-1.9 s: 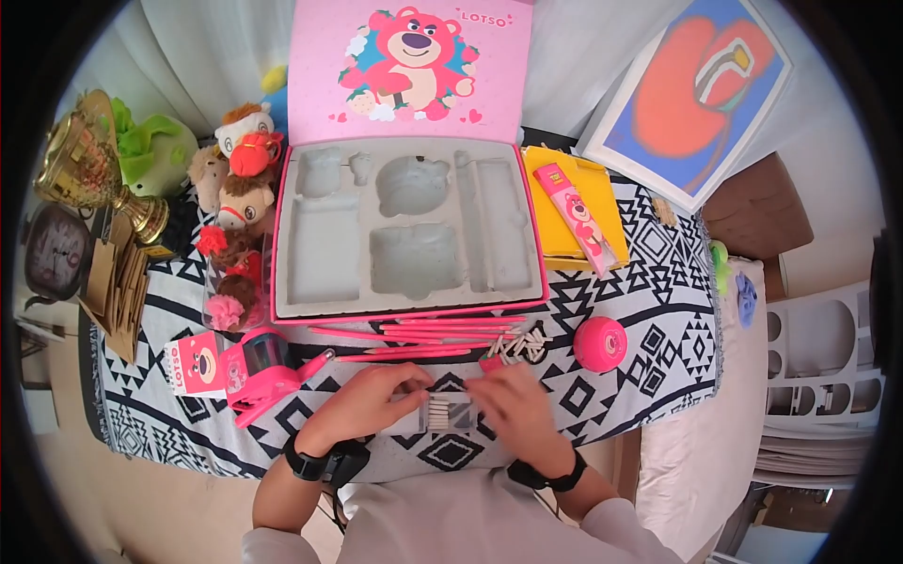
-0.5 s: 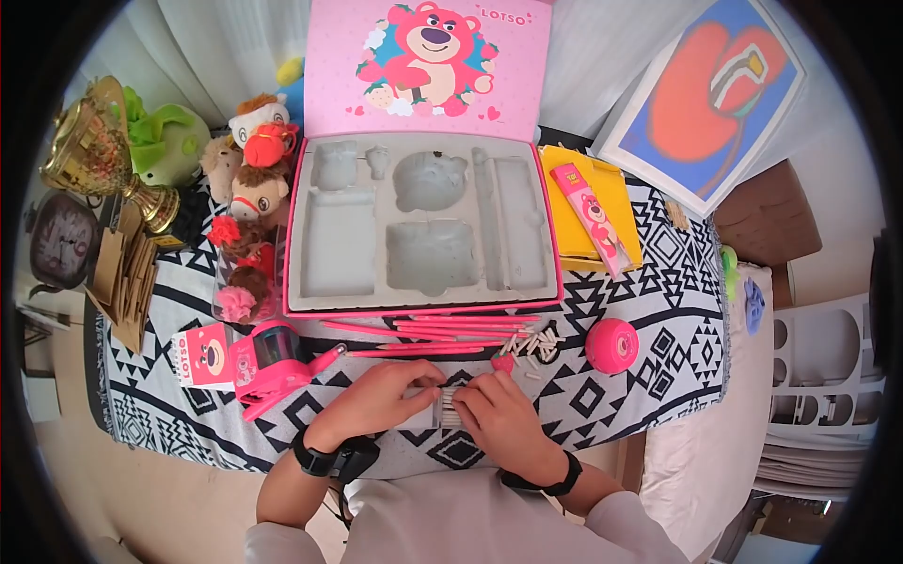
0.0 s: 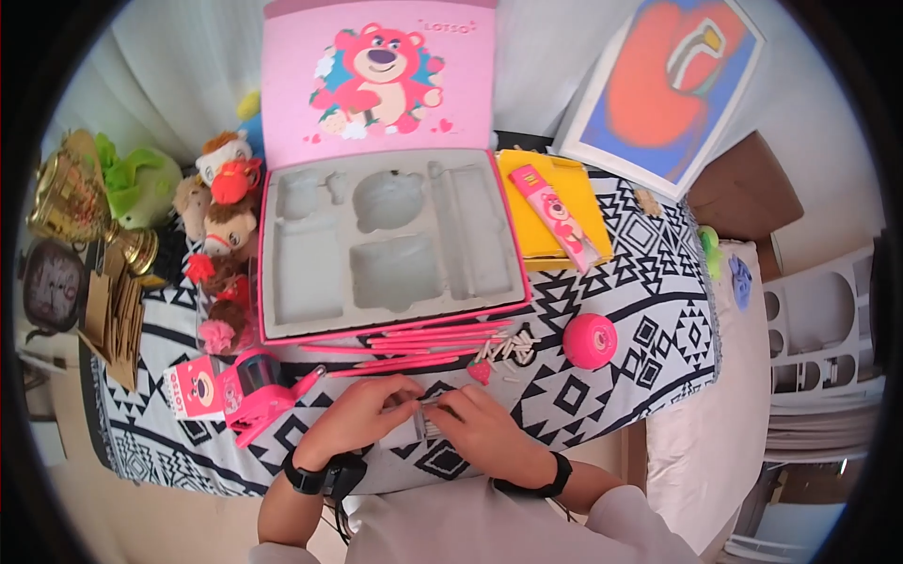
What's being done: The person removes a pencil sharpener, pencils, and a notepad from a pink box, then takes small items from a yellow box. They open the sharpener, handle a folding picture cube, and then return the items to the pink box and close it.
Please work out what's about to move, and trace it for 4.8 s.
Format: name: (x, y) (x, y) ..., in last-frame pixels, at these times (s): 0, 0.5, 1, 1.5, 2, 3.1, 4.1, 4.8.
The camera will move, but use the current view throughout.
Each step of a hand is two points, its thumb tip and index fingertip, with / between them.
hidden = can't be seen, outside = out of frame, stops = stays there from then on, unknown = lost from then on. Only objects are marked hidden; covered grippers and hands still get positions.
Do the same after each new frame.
clear plastic case of white eraser refills: (423, 419) (441, 419) (439, 430) (434, 417) (400, 407) (402, 397) stops
left hand: (416, 408)/(420, 394) (413, 409)/(419, 393) (421, 430)/(419, 401) (424, 433)/(427, 397) (400, 426)/(391, 385) stops
right hand: (452, 428)/(433, 408) (519, 375)/(522, 359) (521, 373)/(524, 368) (461, 426)/(461, 422) (421, 421)/(416, 413) (434, 415)/(427, 403) (438, 418)/(430, 397) (492, 360)/(485, 350)

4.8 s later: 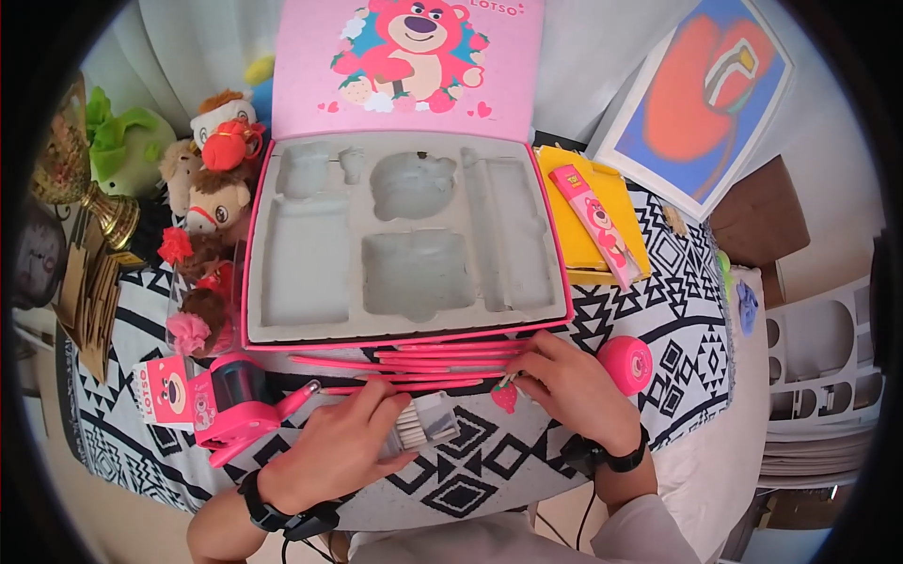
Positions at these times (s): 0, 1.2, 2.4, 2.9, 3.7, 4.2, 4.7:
right hand: (524, 384)/(517, 373) (438, 437)/(442, 427) (543, 375)/(547, 359) (548, 382)/(549, 370) (455, 426)/(448, 416) (447, 435)/(445, 424) (449, 437)/(448, 426)

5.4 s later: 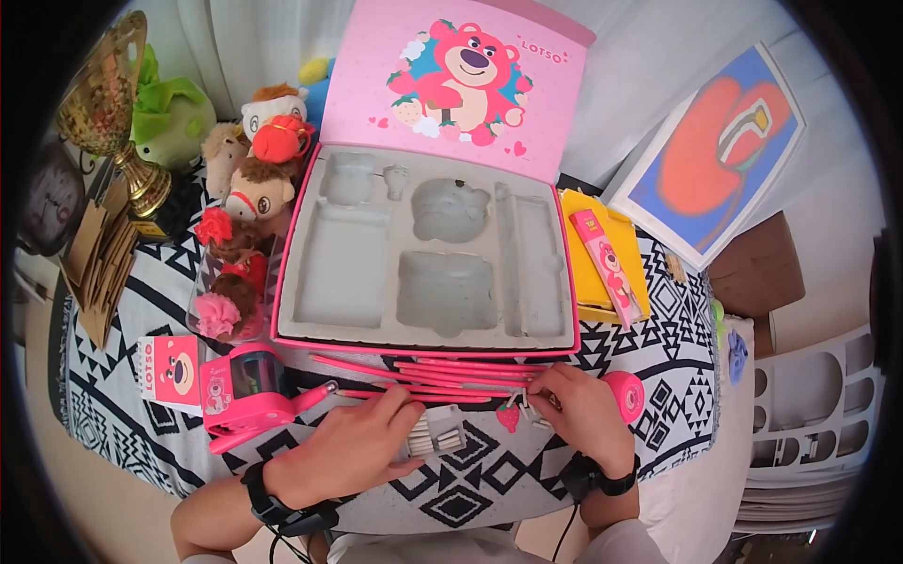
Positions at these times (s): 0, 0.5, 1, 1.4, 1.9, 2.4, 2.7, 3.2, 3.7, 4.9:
right hand: (533, 403)/(535, 392) (519, 405)/(520, 391) (512, 408)/(521, 394) (519, 404)/(519, 392) (480, 437)/(478, 425) (473, 442)/(461, 426) (470, 441)/(462, 429) (472, 442)/(465, 432) (554, 394)/(557, 382) (469, 435)/(464, 421)

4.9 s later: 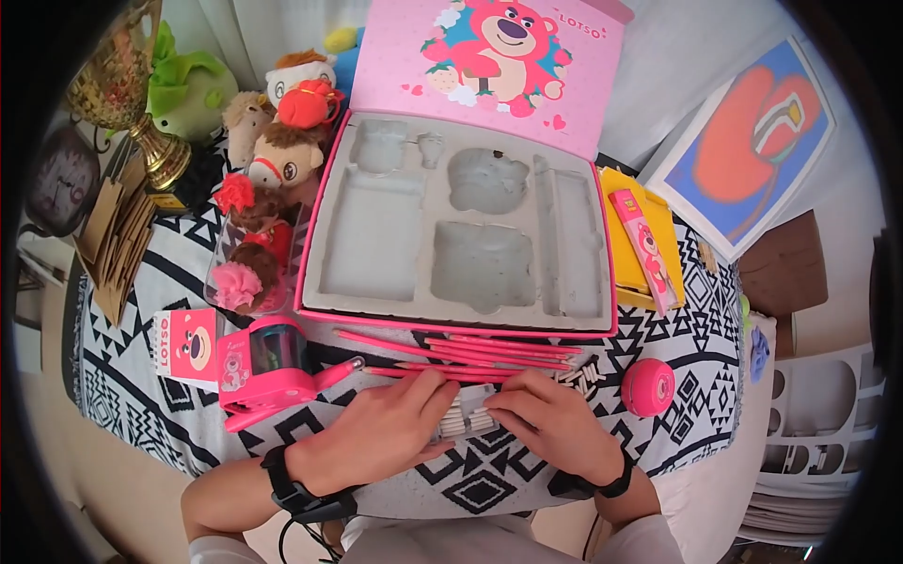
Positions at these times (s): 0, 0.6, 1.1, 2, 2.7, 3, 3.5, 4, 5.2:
right hand: (500, 418)/(496, 403) (495, 418)/(491, 405) (506, 416)/(497, 402) (585, 387)/(591, 375) (490, 416)/(483, 401) (491, 421)/(484, 404) (586, 382)/(590, 368) (571, 390)/(575, 380) (499, 417)/(492, 402)

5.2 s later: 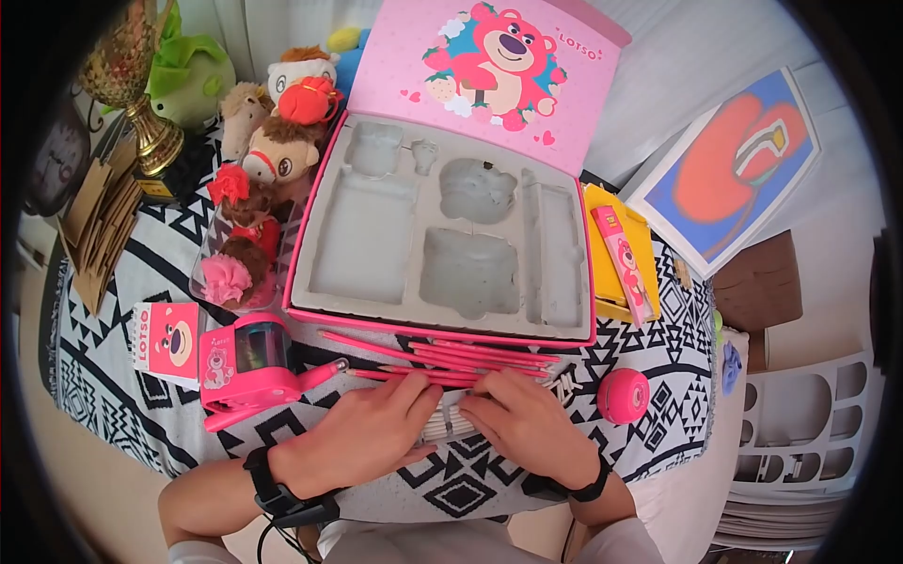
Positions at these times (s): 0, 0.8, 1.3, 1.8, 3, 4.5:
right hand: (482, 421)/(476, 407) (481, 422)/(477, 398) (560, 397)/(559, 381) (546, 393)/(548, 382) (473, 415)/(471, 403) (491, 408)/(493, 396)

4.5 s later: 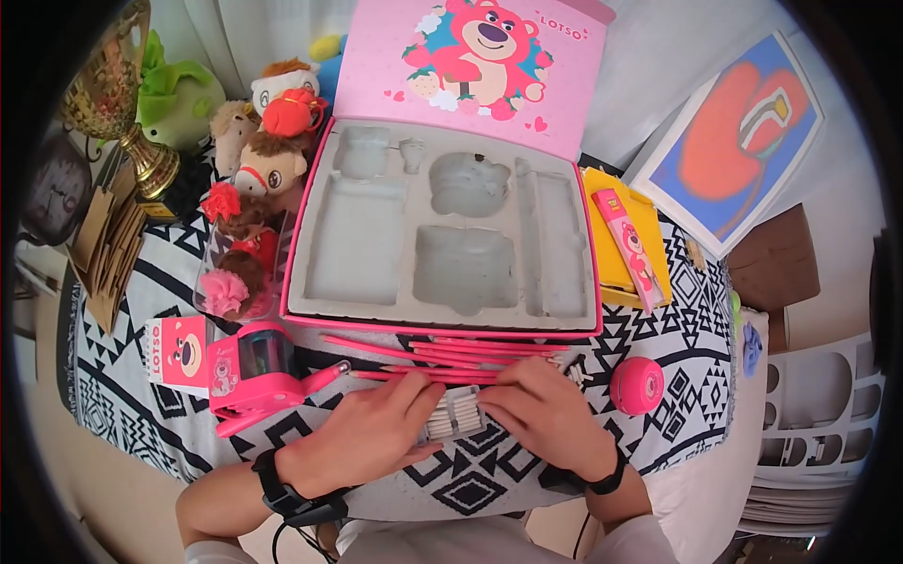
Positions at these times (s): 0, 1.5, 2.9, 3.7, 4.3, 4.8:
right hand: (493, 404)/(494, 392) (566, 390)/(578, 373) (512, 407)/(515, 393) (480, 411)/(473, 397) (489, 418)/(475, 396) (486, 422)/(472, 399)

